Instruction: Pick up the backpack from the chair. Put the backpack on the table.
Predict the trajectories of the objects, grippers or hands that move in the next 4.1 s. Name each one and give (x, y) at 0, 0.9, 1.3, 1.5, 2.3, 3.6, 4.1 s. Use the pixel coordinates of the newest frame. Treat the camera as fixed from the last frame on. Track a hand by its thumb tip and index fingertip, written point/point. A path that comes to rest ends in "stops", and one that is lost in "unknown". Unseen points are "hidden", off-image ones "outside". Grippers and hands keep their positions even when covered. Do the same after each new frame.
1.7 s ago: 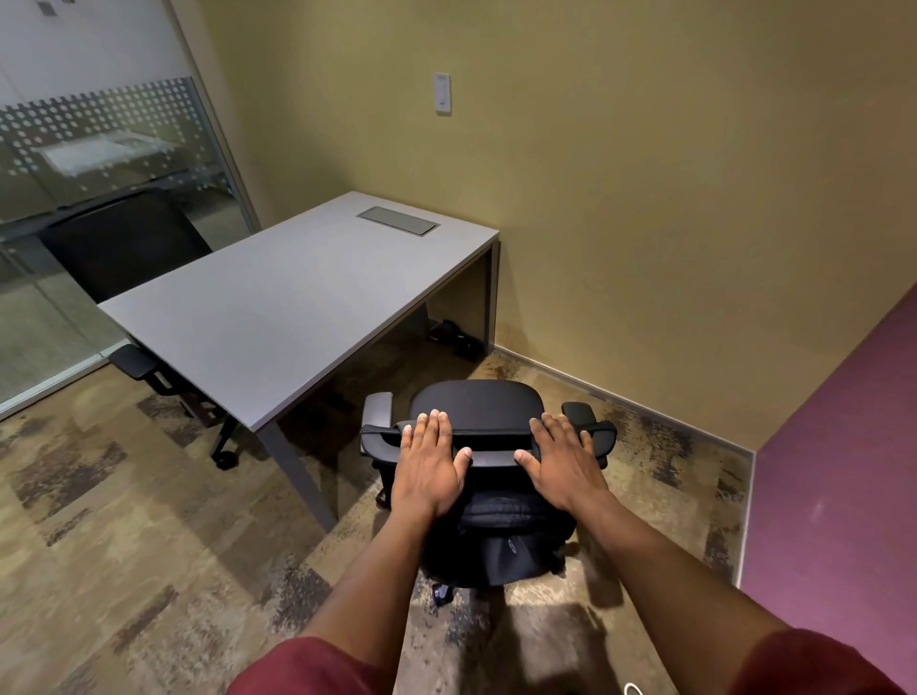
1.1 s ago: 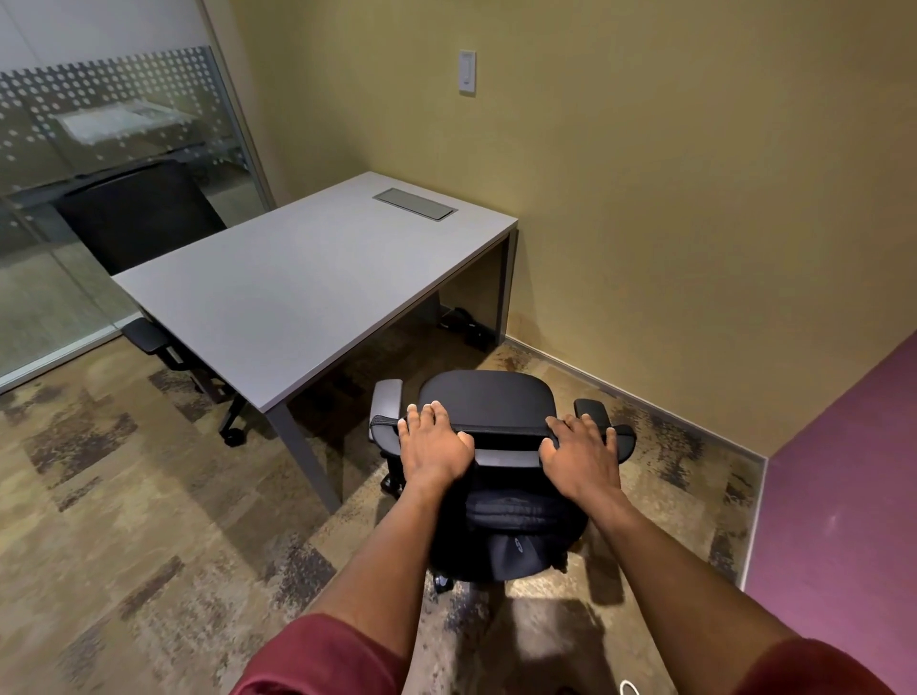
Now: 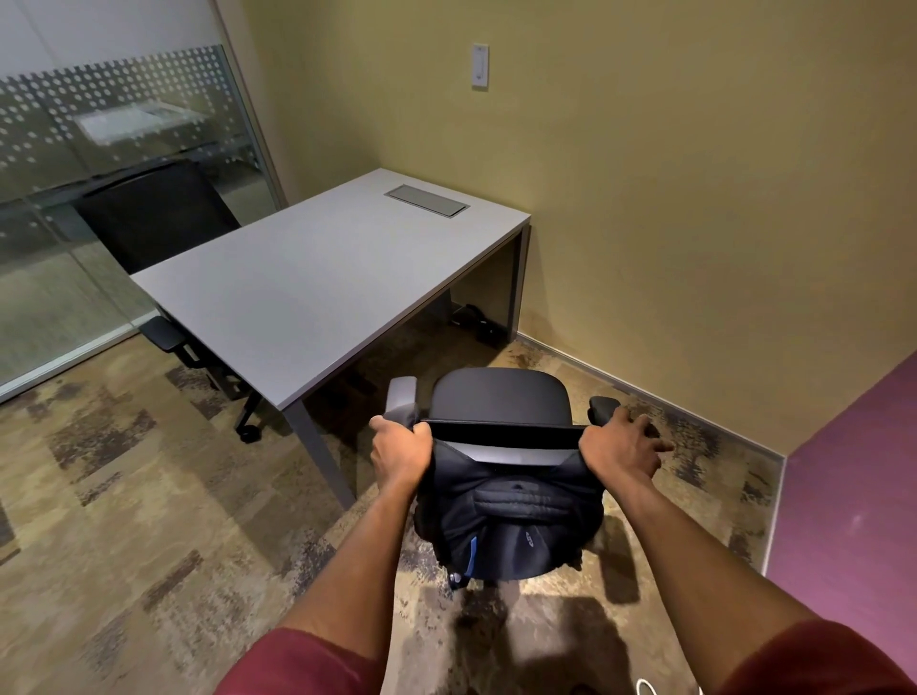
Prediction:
black backpack with blue stripe: (509, 520) (520, 536) (531, 550) (542, 555) (717, 619) (822, 455) (783, 378)
left hand: (418, 427)/(384, 426) (419, 448)/(380, 448) (427, 455)/(383, 461) (430, 467)/(389, 481) (660, 573)/(654, 528) (803, 333)/(825, 322) (774, 278)/(791, 267)
right hand: (598, 436)/(624, 420) (632, 433)/(679, 432) (634, 450)/(675, 451) (642, 458)/(681, 457) (763, 437)/(811, 436) outside/(913, 352) (868, 320)/(861, 294)

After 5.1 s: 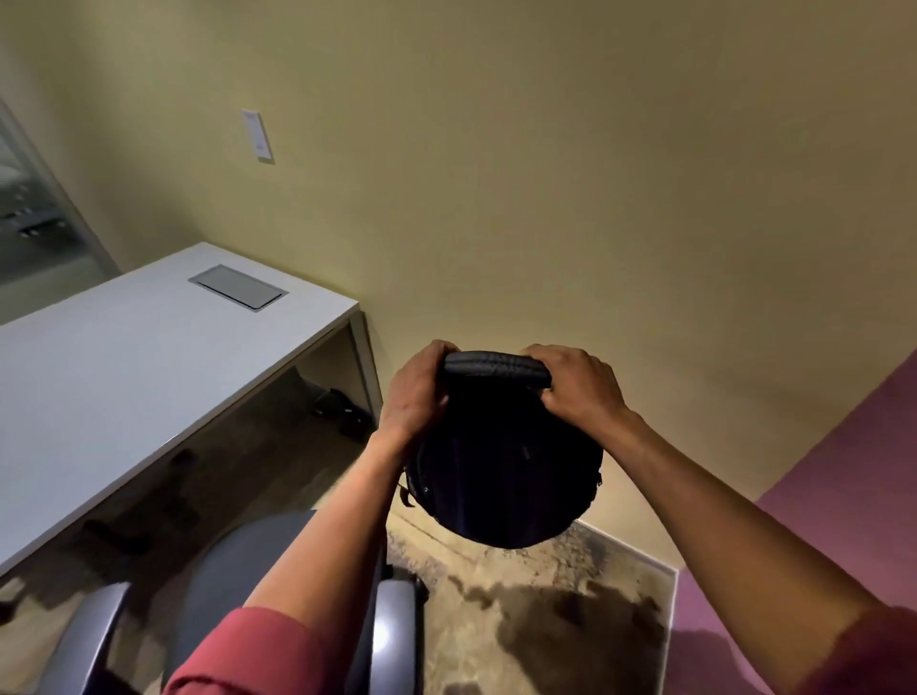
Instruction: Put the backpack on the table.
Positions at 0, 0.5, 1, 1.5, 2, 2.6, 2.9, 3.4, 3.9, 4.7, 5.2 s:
black backpack with blue stripe: (503, 454) (458, 381) (393, 322) (329, 262) (270, 239) (270, 233) (274, 219) (282, 226) stops
left hand: (444, 385)/(452, 349) (405, 310)/(412, 294) (339, 256)/(343, 242) (274, 202)/(275, 188) (216, 173)/(213, 169) (252, 166)/(243, 163) (281, 190)/(251, 186) (269, 220)/(267, 214) (277, 261)/(268, 250) (290, 264)/(266, 263) (275, 275)/(252, 266)
right hand: (540, 379)/(518, 354) (484, 308)/(462, 293) (410, 251)/(389, 240) (340, 190)/(322, 181) (256, 153)/(261, 156) (224, 152)/(235, 152) (251, 168)/(250, 156) (269, 157)/(262, 155) (264, 148)/(259, 150) (260, 163)/(254, 149) (263, 192)/(252, 178)

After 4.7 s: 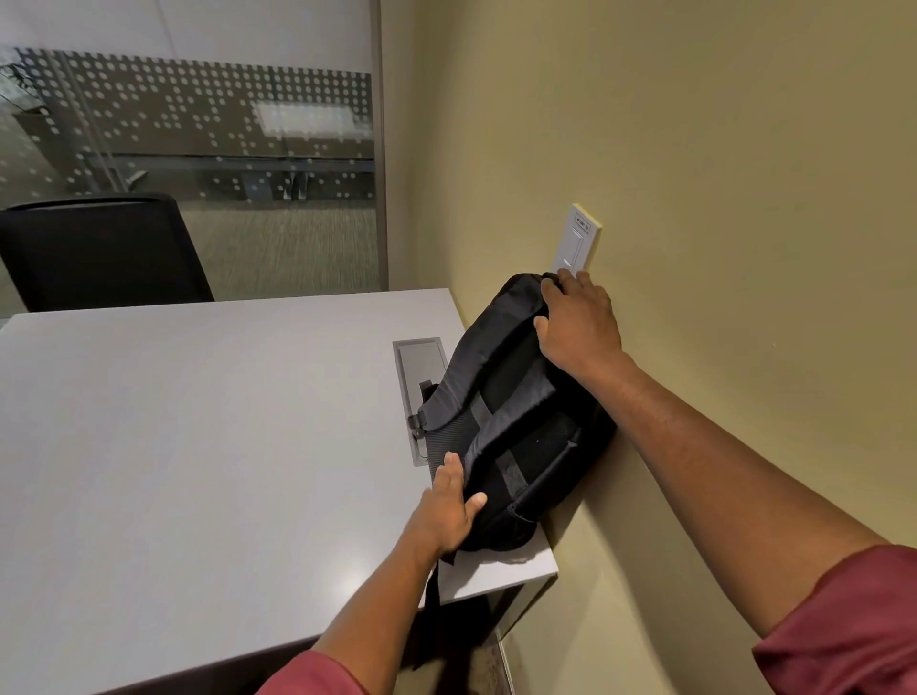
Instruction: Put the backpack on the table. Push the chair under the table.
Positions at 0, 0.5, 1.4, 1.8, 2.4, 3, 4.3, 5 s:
left hand: (483, 493)/(454, 453) (443, 513)/(423, 464) outside outside outside unknown
right hand: (542, 316)/(550, 283) (509, 387)/(507, 350) outside/(488, 647) outside outside unknown

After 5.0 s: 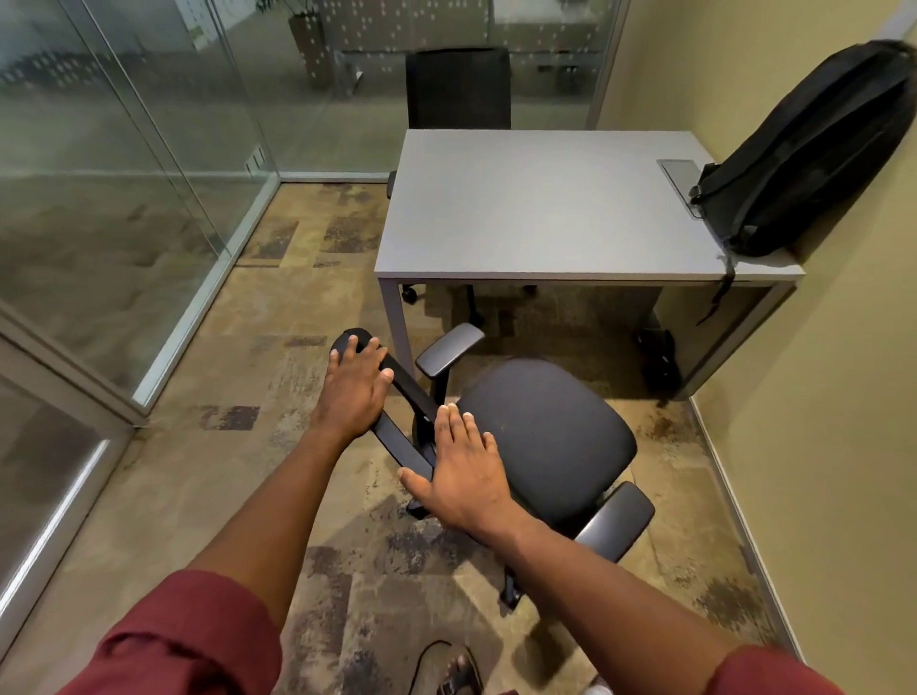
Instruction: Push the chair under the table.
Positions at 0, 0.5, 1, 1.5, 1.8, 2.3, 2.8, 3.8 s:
black office chair with armrests: (513, 444) (532, 427) (554, 406) (581, 382) (589, 367) (587, 361) (573, 345) (574, 332)
left hand: (383, 368)/(380, 348) (435, 362)/(433, 345) (516, 355)/(504, 332) (600, 334)/(585, 308) (621, 309)/(593, 287) (614, 276)/(593, 261) (597, 241)/(578, 230) (589, 214)/(569, 207)
right hand: (402, 463)/(445, 404) (486, 453)/(526, 399) (593, 412)/(626, 375) (689, 362)/(686, 327) (713, 326)/(711, 290) (709, 287)/(704, 256) (682, 250)/(678, 225) (661, 223)/(656, 204)

